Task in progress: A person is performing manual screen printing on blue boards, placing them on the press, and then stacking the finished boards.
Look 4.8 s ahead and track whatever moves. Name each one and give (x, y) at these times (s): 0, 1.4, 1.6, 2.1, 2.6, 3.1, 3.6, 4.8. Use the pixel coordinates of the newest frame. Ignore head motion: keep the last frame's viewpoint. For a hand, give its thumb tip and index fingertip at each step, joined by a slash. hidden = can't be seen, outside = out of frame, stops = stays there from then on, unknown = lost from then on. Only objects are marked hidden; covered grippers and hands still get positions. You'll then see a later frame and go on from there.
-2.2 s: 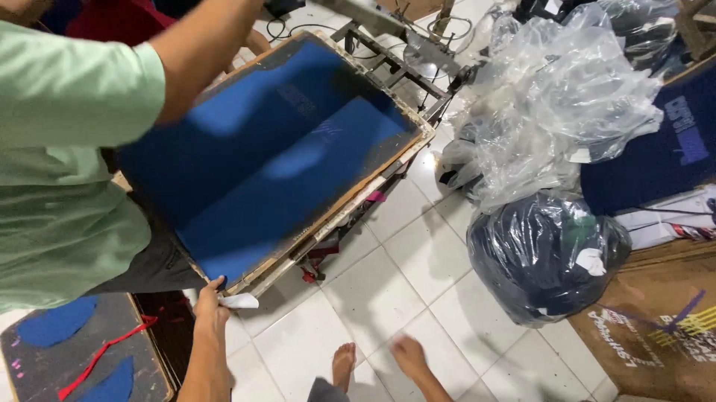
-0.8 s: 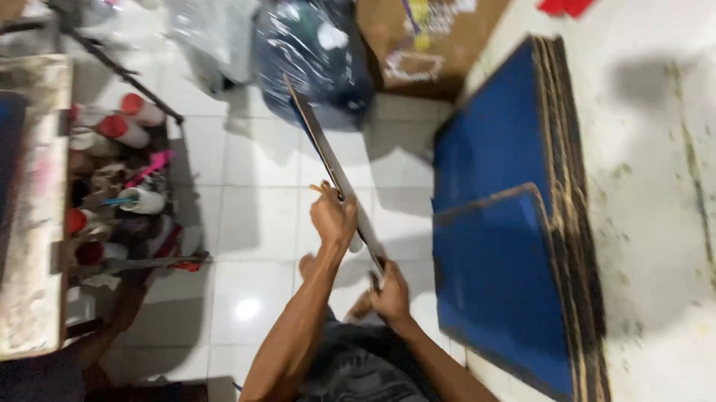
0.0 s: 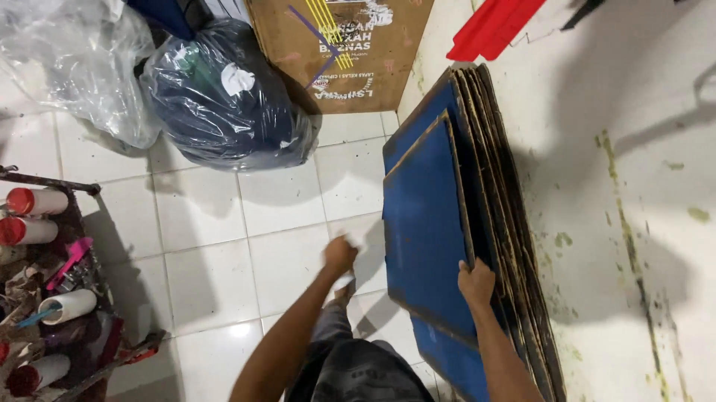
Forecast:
board with blue fabric: (427, 229) (428, 187) (428, 190) (427, 186) (435, 188) stops
orange-handled scissors with white scrap: (342, 277) (268, 325) (260, 329) (263, 328) (271, 333) outside outside outside
left hand: (352, 256)/(349, 259) (271, 305)/(272, 318) (263, 310)/(265, 319) (267, 311)/(264, 322) (273, 324)/(276, 330) outside outside outside
right hand: (461, 262)/(470, 265) (462, 221)/(469, 228) (461, 216)/(469, 233) (462, 213)/(466, 228) (400, 314)/(410, 298) (416, 398)/(420, 393) (350, 322)/(346, 321) outside

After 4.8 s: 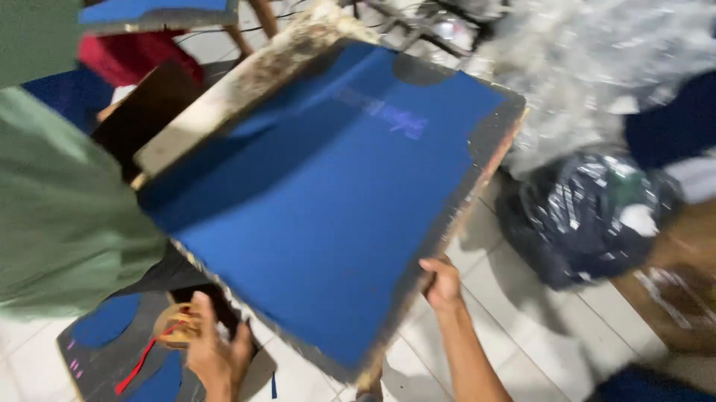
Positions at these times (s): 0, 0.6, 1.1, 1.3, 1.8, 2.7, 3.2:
board with blue fabric: (336, 195) outside outside outside outside outside outside
orange-handled scissors with white scrap: (179, 325) outside outside outside outside outside outside
left hand: (247, 320)/(199, 299) outside outside outside outside outside outside
right hand: (421, 262)/(429, 257) outside outside outside outside outside outside

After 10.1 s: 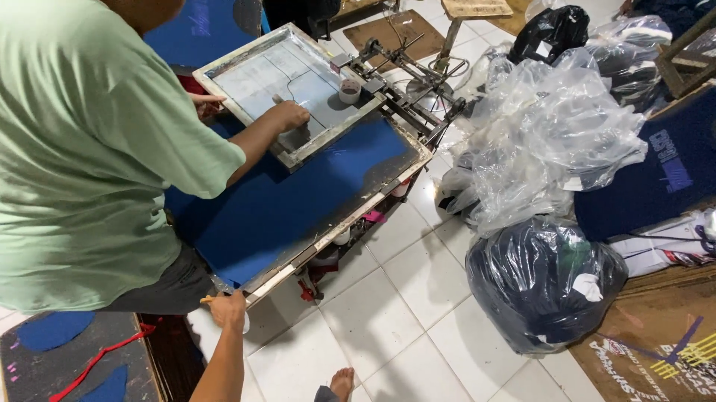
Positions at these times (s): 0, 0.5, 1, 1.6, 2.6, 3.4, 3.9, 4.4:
board with blue fabric: (291, 195) (291, 195) (290, 173) (283, 176) (556, 354) outside outside outside
orange-handled scissors with white scrap: (222, 299) (222, 307) (234, 316) (215, 309) outside outside outside outside
left hand: (236, 292)/(224, 296) (234, 293)/(224, 296) (227, 295)/(227, 301) (210, 284)/(205, 290) outside outside outside outside

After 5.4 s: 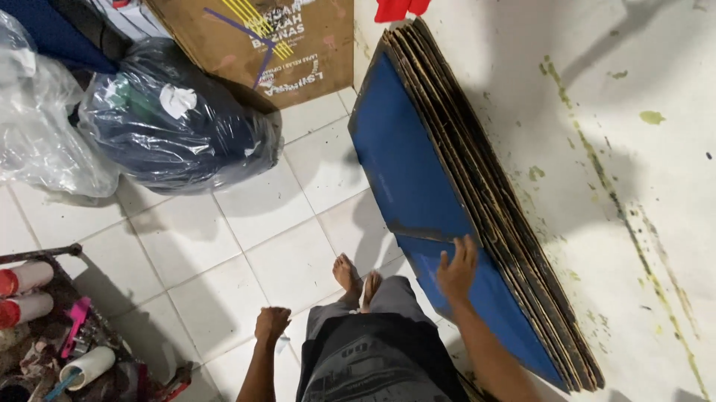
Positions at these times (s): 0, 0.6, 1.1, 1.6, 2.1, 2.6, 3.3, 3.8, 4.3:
board with blue fabric: hidden hidden hidden hidden outside outside outside outside (145, 309)
orange-handled scissors with white scrap: (282, 326) (277, 325) (274, 335) (283, 369) outside outside outside outside outside
left hand: (288, 318)/(287, 320) (286, 317)/(283, 311) (283, 317)/(281, 315) (288, 356)/(289, 357) outside outside outside outside outside
right hand: (444, 250)/(455, 236) (478, 231)/(482, 211) (478, 229)/(484, 210) (415, 275)/(431, 252) (404, 319)/(403, 295) (285, 315)/(286, 296) outside outside outside

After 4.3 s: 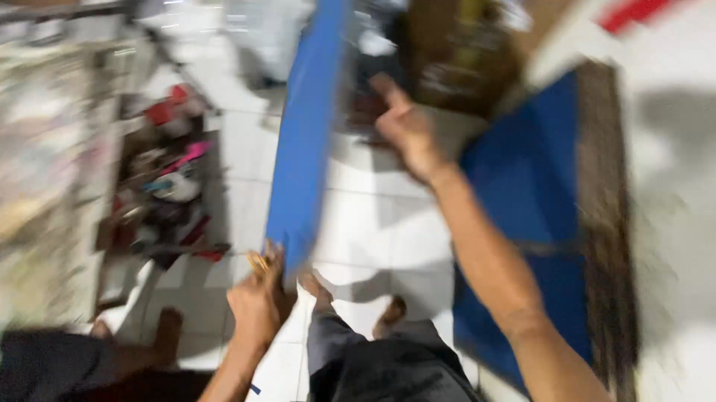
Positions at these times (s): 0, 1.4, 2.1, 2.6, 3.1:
board with blue fabric: (304, 134) (517, 288) (505, 287) (509, 283) (531, 297)
orange-handled scissors with white scrap: (260, 264) (360, 298) (358, 286) (330, 305) (351, 324)
left hand: (281, 274)/(287, 251) (378, 301)/(361, 292) (367, 279)/(367, 279) (332, 301)/(340, 294) (356, 311)/(355, 317)
right hand: (372, 145)/(372, 115) (559, 327)/(564, 328) (544, 331)/(556, 327) (553, 334)/(560, 337) (591, 312)/(597, 324)

